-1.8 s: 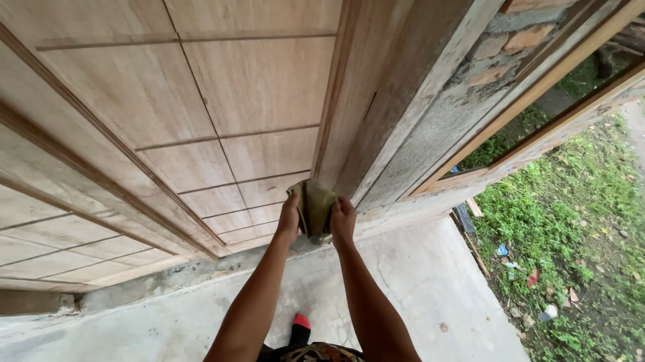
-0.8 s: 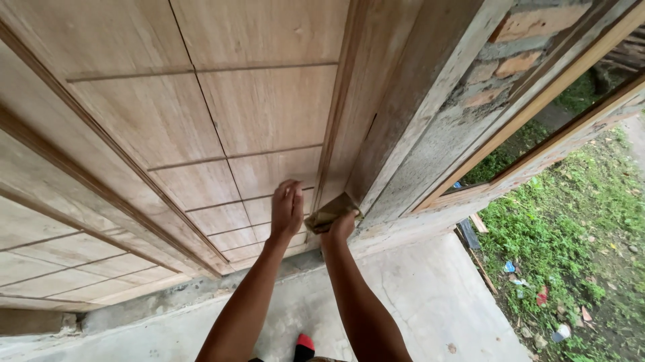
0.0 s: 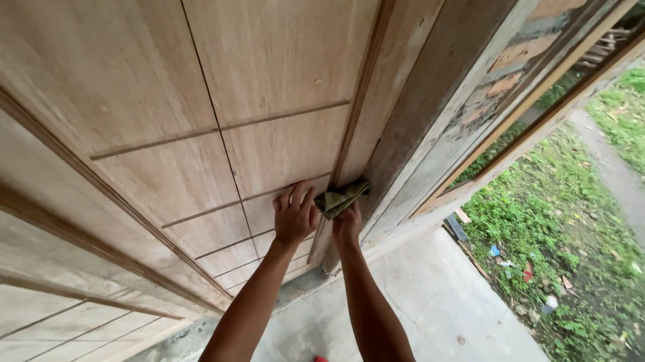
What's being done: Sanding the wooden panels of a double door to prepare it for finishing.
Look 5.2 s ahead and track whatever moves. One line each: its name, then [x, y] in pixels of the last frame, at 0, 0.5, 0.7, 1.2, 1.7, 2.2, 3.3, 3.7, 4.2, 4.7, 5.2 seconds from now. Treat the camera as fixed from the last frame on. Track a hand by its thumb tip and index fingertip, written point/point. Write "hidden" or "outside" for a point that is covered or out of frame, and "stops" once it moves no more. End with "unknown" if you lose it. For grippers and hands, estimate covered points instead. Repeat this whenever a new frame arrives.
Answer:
green patterned cloth: [341, 197] [343, 192] [347, 193] [350, 166] [368, 136] [366, 130] [365, 122] [360, 124] [364, 105] [366, 49] [367, 5]
left hand: [313, 205]/[313, 188] [316, 209]/[317, 194] [321, 210]/[321, 195] [331, 194]/[332, 174] [338, 154]/[342, 127] [337, 151]/[341, 125] [341, 145]/[339, 122] [340, 143]/[339, 121] [340, 137]/[337, 116] [334, 83]/[335, 50] [339, 41]/outside
right hand: [344, 207]/[348, 188] [336, 202]/[359, 191] [341, 201]/[360, 187] [346, 171]/[364, 157] [362, 143]/[386, 126] [358, 141]/[385, 123] [341, 140]/[379, 112] [350, 139]/[374, 113] [353, 125]/[381, 91] [355, 73]/[384, 32] [360, 34]/outside

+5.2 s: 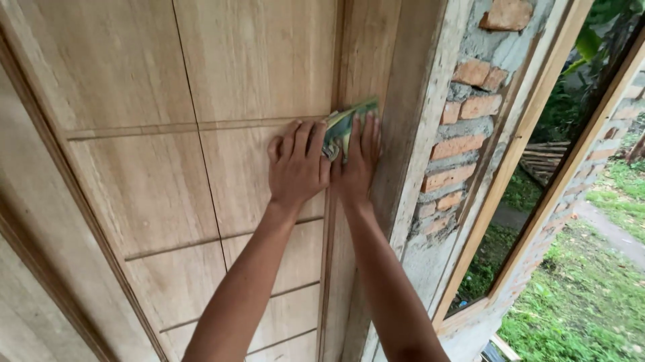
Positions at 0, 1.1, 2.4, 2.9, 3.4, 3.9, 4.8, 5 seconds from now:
green patterned cloth: [347, 126] [343, 124] [339, 70] [333, 39] [327, 26] [324, 12] outside [327, 5]
left hand: [321, 152]/[320, 122] [316, 144]/[311, 114] [311, 105]/[307, 81] [298, 103]/[300, 72] [294, 101]/[295, 67] [292, 100]/[292, 65] [286, 95]/[291, 63] [269, 121]/[276, 88]
right hand: [342, 146]/[359, 115] [337, 142]/[356, 112] [338, 82]/[360, 48] [334, 62]/[353, 16] [328, 52]/[347, 2] [326, 31]/outside [330, 25]/outside [333, 29]/outside

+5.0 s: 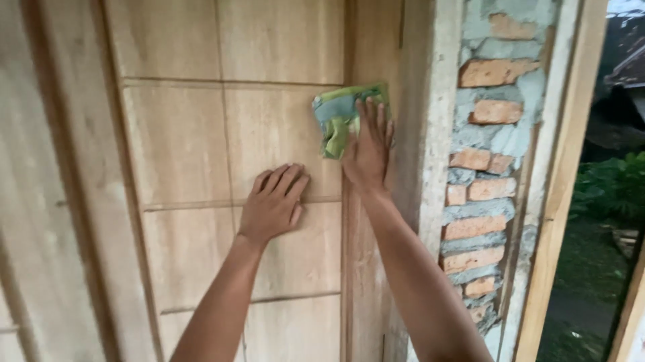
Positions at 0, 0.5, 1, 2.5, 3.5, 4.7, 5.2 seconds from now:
green patterned cloth: [346, 116] [294, 114] [166, 119] [128, 118] [191, 140] [197, 166] [221, 145]
left hand: [297, 201]/[303, 175] [141, 197]/[134, 171] [50, 193]/outside [39, 197]/[14, 176] [44, 201]/[17, 182] [151, 222]/[150, 194] [190, 234]/[185, 204]
right hand: [352, 131]/[361, 101] [293, 127]/[303, 96] [165, 137]/[167, 99] [115, 138]/[124, 106] [180, 160]/[190, 129] [200, 189]/[184, 156] [212, 176]/[217, 140]

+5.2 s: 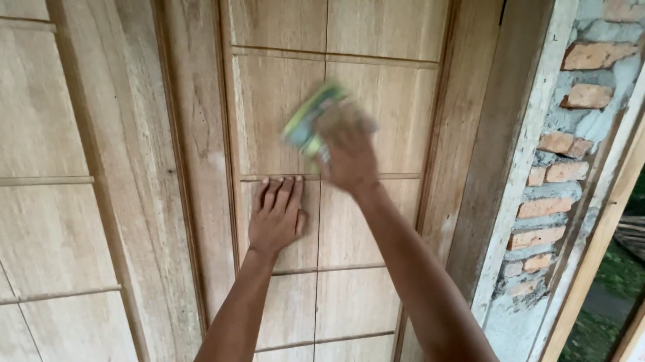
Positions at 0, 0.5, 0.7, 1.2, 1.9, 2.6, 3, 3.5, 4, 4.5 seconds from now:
green patterned cloth: [322, 121] [350, 110] [347, 130] [383, 134] [410, 111] [364, 116] [405, 126] [405, 111] [410, 121] [412, 116]
left hand: [296, 204]/[296, 175] [299, 200]/[299, 190] [296, 199]/[297, 191] [293, 195]/[295, 190] [296, 198]/[298, 192] [296, 200]/[299, 192] [297, 202]/[300, 194] [297, 203]/[299, 199] stops
right hand: [312, 151]/[319, 115] [340, 135]/[352, 99] [341, 159]/[343, 123] [381, 155]/[382, 123] [399, 125]/[417, 97] [356, 138]/[372, 104] [396, 139]/[414, 113] [399, 125]/[415, 95] [411, 131]/[426, 105] [408, 127]/[425, 98]

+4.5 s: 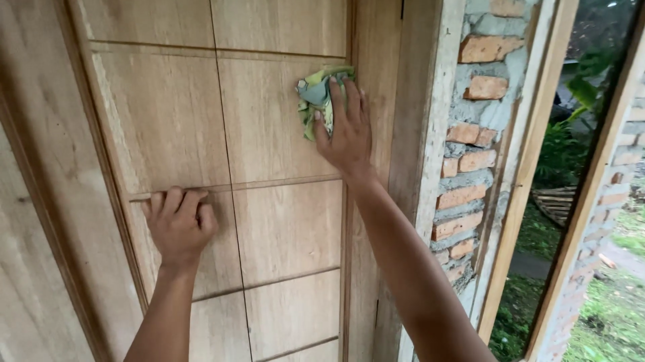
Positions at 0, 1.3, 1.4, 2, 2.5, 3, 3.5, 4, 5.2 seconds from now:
green patterned cloth: [322, 99] [236, 158] [218, 165] [314, 122] [162, 149] [162, 167] [224, 164] [140, 180] [131, 118]
left hand: [194, 204]/[202, 196] [194, 207]/[192, 180] [190, 206]/[185, 175] [184, 207]/[181, 182] [179, 204]/[156, 176] [190, 202]/[178, 171] [243, 203]/[246, 176] [163, 209]/[158, 183] [168, 146]/[145, 106]
right hand: [320, 112]/[333, 79] [227, 186]/[232, 145] [204, 194]/[205, 153] [304, 134]/[329, 109] [190, 182]/[178, 149] [218, 197]/[213, 179] [258, 185]/[258, 169] [254, 182]/[252, 169] [251, 178]/[246, 170]

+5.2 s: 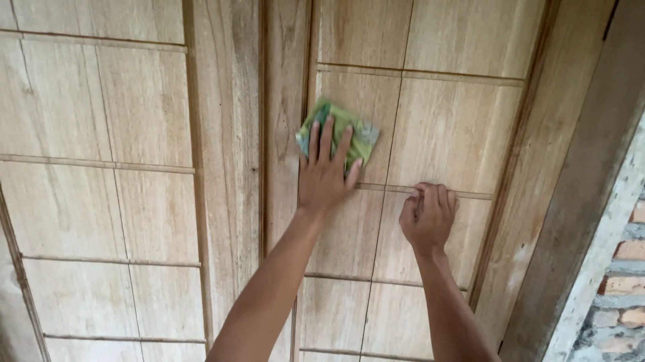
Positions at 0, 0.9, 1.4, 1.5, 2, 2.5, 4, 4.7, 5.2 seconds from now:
green patterned cloth: [337, 136] [338, 96] [335, 163] [339, 155] [400, 149] [292, 132] [294, 105] [299, 89] [296, 100]
left hand: [357, 159]/[347, 127] [362, 115]/[333, 74] [359, 179]/[330, 152] [365, 168]/[336, 139] [410, 179]/[418, 147] [308, 161]/[305, 129] [308, 136]/[302, 98] [322, 106]/[298, 69] [316, 120]/[304, 83]
right hand: [418, 196]/[416, 188] [417, 195]/[416, 188] [419, 193]/[418, 188] [418, 193]/[417, 188] [418, 194]/[417, 187] [419, 195]/[420, 184] [309, 205]/[303, 194] [315, 203]/[309, 189] [315, 198]/[311, 183]

